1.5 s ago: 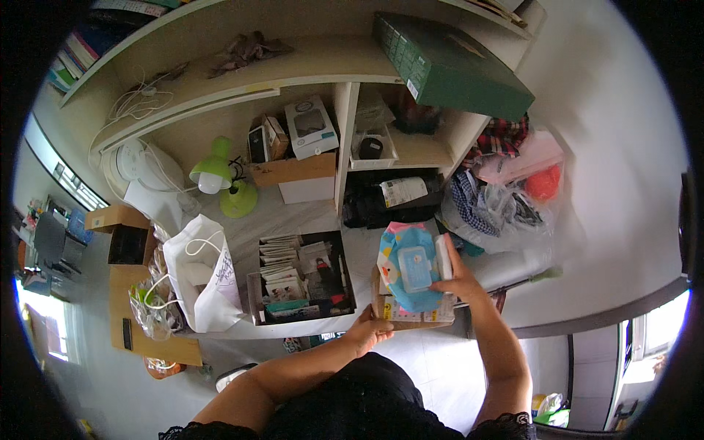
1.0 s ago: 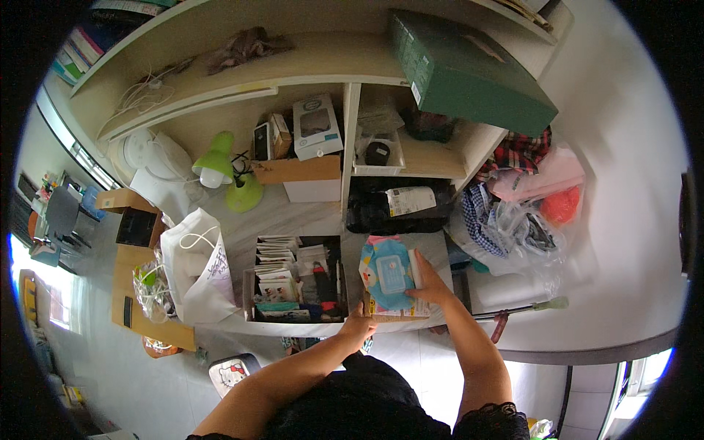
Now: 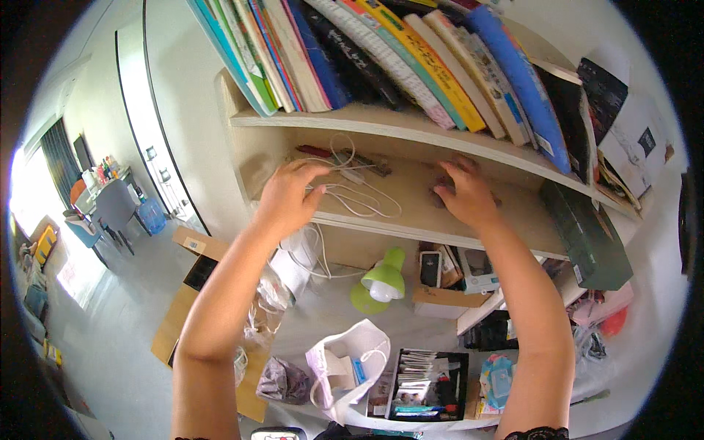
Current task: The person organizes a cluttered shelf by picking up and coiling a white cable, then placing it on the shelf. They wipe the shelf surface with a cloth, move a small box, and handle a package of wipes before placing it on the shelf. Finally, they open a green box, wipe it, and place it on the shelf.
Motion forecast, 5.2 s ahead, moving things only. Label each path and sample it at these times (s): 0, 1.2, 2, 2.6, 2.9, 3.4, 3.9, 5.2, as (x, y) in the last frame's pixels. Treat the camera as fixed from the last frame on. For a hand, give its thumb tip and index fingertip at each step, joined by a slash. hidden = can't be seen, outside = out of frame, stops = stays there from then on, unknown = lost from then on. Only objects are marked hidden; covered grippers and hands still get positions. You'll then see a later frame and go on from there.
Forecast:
dark metal utility knife: (372, 165) (393, 185) (452, 362) (456, 396) (454, 387) hidden hidden hidden
red utility knife: (316, 152) (316, 152) (316, 152) (316, 152) (316, 152) (316, 152) (314, 149) (476, 397)
white cable: (347, 187) (334, 184) (325, 179) stops
left hand: (324, 190)/(328, 169) (315, 193)/(316, 187) (444, 362)/(449, 364) (419, 393)/(416, 388) (421, 406)/(420, 395) (371, 306)/(374, 280) (324, 187)/(319, 175) (455, 352)/(452, 357)
right hand: (440, 189)/(444, 163) (413, 210)/(426, 200) (454, 395)/(469, 378) (451, 414)/(460, 405) (447, 407)/(456, 398) (419, 311)/(422, 296) (328, 160)/(330, 152) (471, 415)/(482, 404)

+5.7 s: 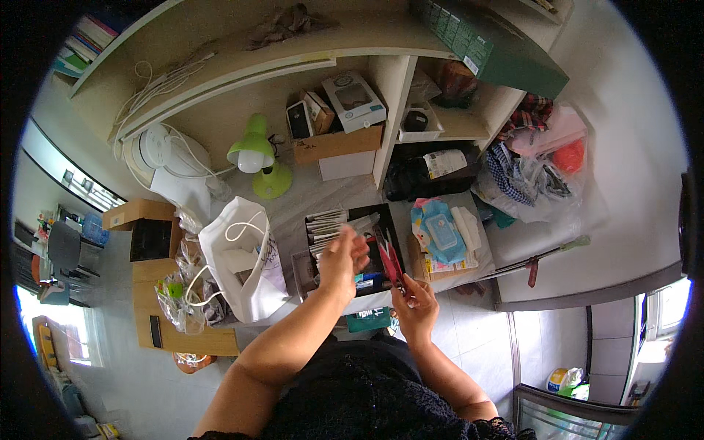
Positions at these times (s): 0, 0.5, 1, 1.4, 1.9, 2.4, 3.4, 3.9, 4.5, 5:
red utility knife: (391, 262) (387, 251) (371, 246) (370, 244) hidden hidden hidden hidden hidden hidden
white cable: (160, 86) (160, 86) (160, 86) (160, 86) (160, 86) (154, 96) (193, 211) (230, 217) (153, 204) (148, 209)
left hand: (348, 227)/(357, 238) (338, 251)/(342, 253) (330, 256)/(336, 259) (330, 257)/(337, 261) (179, 131)/(184, 124) (142, 141)/(143, 137) (198, 210)/(216, 200) (241, 221)/(253, 205) (149, 201)/(160, 193) (131, 199)/(147, 192)
right hand: (391, 293)/(402, 276) (390, 268)/(398, 258) (370, 257)/(379, 250) (368, 256)/(372, 252) (211, 84)/(214, 77) (172, 90)/(179, 82) (243, 242)/(228, 225) (272, 238)/(268, 198) (186, 150)/(187, 142) (179, 248)/(160, 227)

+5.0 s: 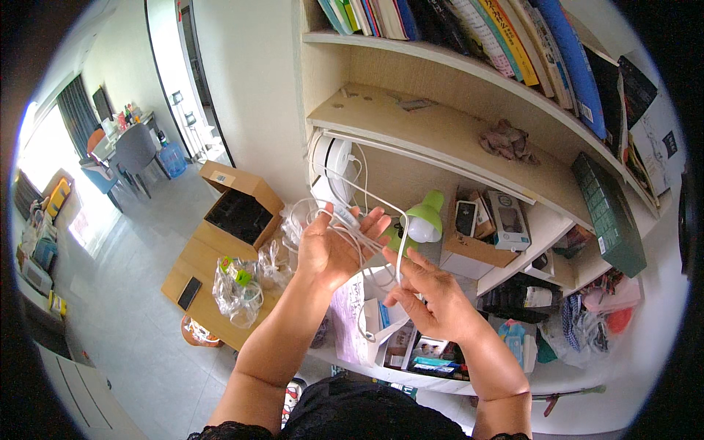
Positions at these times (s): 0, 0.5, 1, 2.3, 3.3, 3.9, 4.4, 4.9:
white cable: (352, 229) (365, 213) (356, 210) (352, 225) (368, 169) (378, 174) (354, 176) (352, 167)
brownish cloth: (507, 143) (507, 143) (507, 143) (507, 143) (510, 136) (489, 123) (441, 102) (431, 105)
left hand: (327, 202)/(355, 211) (366, 188)/(373, 193) (352, 196)/(374, 199) (328, 209)/(352, 217) (373, 141)/(380, 143) (391, 154)/(396, 155) (360, 152)/(367, 151) (358, 146)/(364, 147)
right hand: (398, 293)/(385, 263) (442, 249)/(466, 218) (381, 234)/(388, 216) (387, 212)/(389, 213) (506, 130)/(510, 115) (484, 122)/(490, 109) (428, 89)/(437, 87) (434, 91)/(441, 85)

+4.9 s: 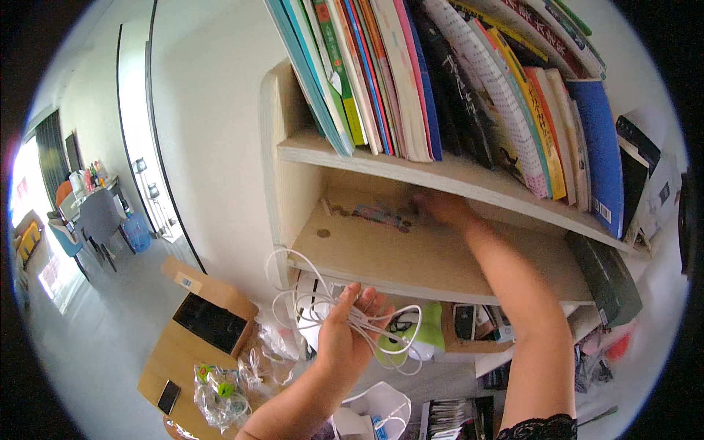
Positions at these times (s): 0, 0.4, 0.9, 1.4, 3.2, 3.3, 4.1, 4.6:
white cable: (345, 313) (334, 314) (318, 310) (321, 310) (346, 325) (347, 325) (342, 324) (338, 325)
brownish cloth: (418, 205) (379, 199) (332, 195) (338, 194) (465, 226) stops
left hand: (351, 290)/(358, 290) (334, 290)/(342, 287) (319, 285)/(330, 281) (317, 284)/(330, 279) (348, 301)/(356, 296) (348, 301)/(357, 297) (343, 299)/(354, 293) (338, 300)/(350, 294)
right hand: (420, 188)/(426, 179) (381, 185)/(389, 176) (324, 180)/(327, 175) (344, 192)/(337, 182) (409, 240)/(400, 229) (408, 241)/(401, 230) (410, 242)/(409, 235) (403, 239)/(397, 231)

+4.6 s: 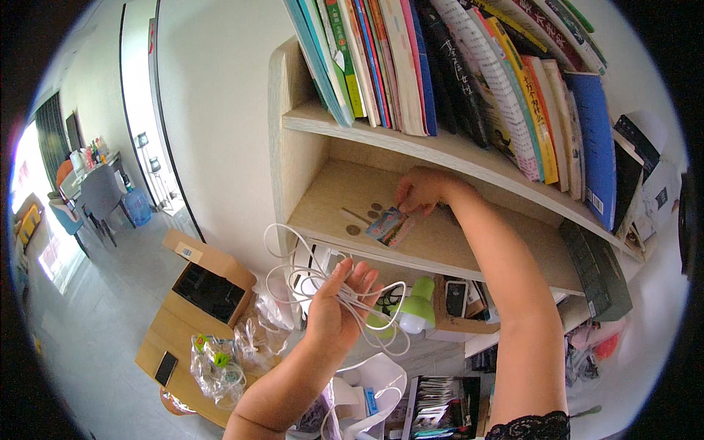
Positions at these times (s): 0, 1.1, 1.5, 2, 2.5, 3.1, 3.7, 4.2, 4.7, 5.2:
round coin: (353, 230) (353, 230) (353, 230) hidden hidden (352, 225) (344, 270) (354, 279) (351, 282) (349, 285)
round coin: (373, 214) (372, 214) (366, 222) (358, 235) (348, 250) (342, 273) (342, 276) (350, 285) hidden hidden
round coin: (376, 207) hidden hidden hidden hidden (346, 275) hidden hidden hidden hidden
left hand: (337, 266)/(349, 262) (335, 261)/(346, 258) (332, 260)/(343, 257) (329, 255)/(340, 251) (326, 252)/(343, 248) (322, 258)/(342, 258) (321, 256)/(339, 256) (335, 263)/(352, 265) (338, 263)/(351, 263) (336, 267)/(345, 265)
right hand: (404, 213)/(399, 205) (377, 221)/(371, 209) (375, 220)/(368, 206) (360, 239)/(353, 222) (355, 266)/(345, 254) (363, 227)/(362, 220) (365, 248)/(361, 244) (392, 217)/(385, 211) (360, 267)/(362, 261) (360, 216)/(363, 212)

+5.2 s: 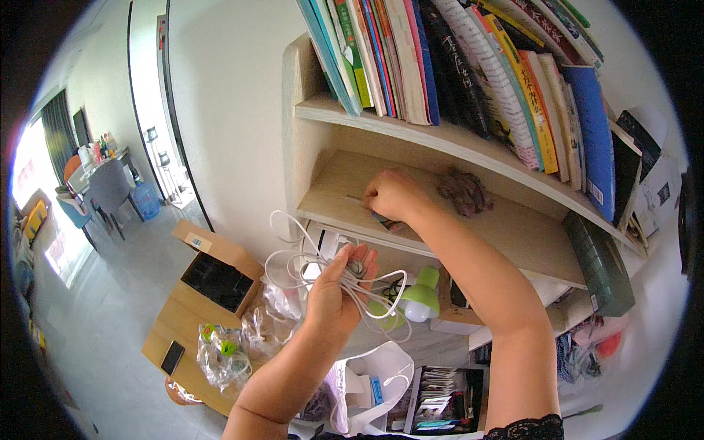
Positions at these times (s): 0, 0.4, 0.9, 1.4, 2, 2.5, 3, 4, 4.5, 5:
white cable: (339, 278) (328, 280) (321, 282) (334, 280) (347, 284) (352, 288) (355, 292) (353, 282) (337, 280) (328, 286)
brownish cloth: (465, 191) (465, 191) (465, 191) (465, 191) (465, 191) (465, 191) (465, 191) (463, 187) (432, 238) (381, 171)
small colorful cards: (389, 222) (389, 222) (390, 218) (390, 214) (447, 235) (505, 262) (476, 392) hidden hidden hidden
small pale stick: (355, 198) (334, 174) (327, 170) stops
round coin: (355, 267) (344, 269) (337, 270) (350, 269) (362, 275) hidden hidden (370, 274) (353, 275) (345, 279)
left hand: (343, 251)/(352, 249) (331, 253)/(340, 251) (326, 253)/(335, 251) (342, 253)/(351, 253) (357, 258)/(363, 259) (360, 260)/(365, 260) (355, 258)/(369, 257) (360, 255)/(369, 256) (343, 257)/(354, 258) (334, 260)/(345, 260)
right hand: (367, 203)/(369, 200) (338, 173)/(348, 176) (346, 159)/(356, 162) (399, 246)/(391, 219) (455, 262)/(450, 252) (505, 290)/(507, 284) (476, 411)/(477, 404) (460, 187)/(464, 171) (452, 241)/(433, 223) (380, 181)/(372, 165)

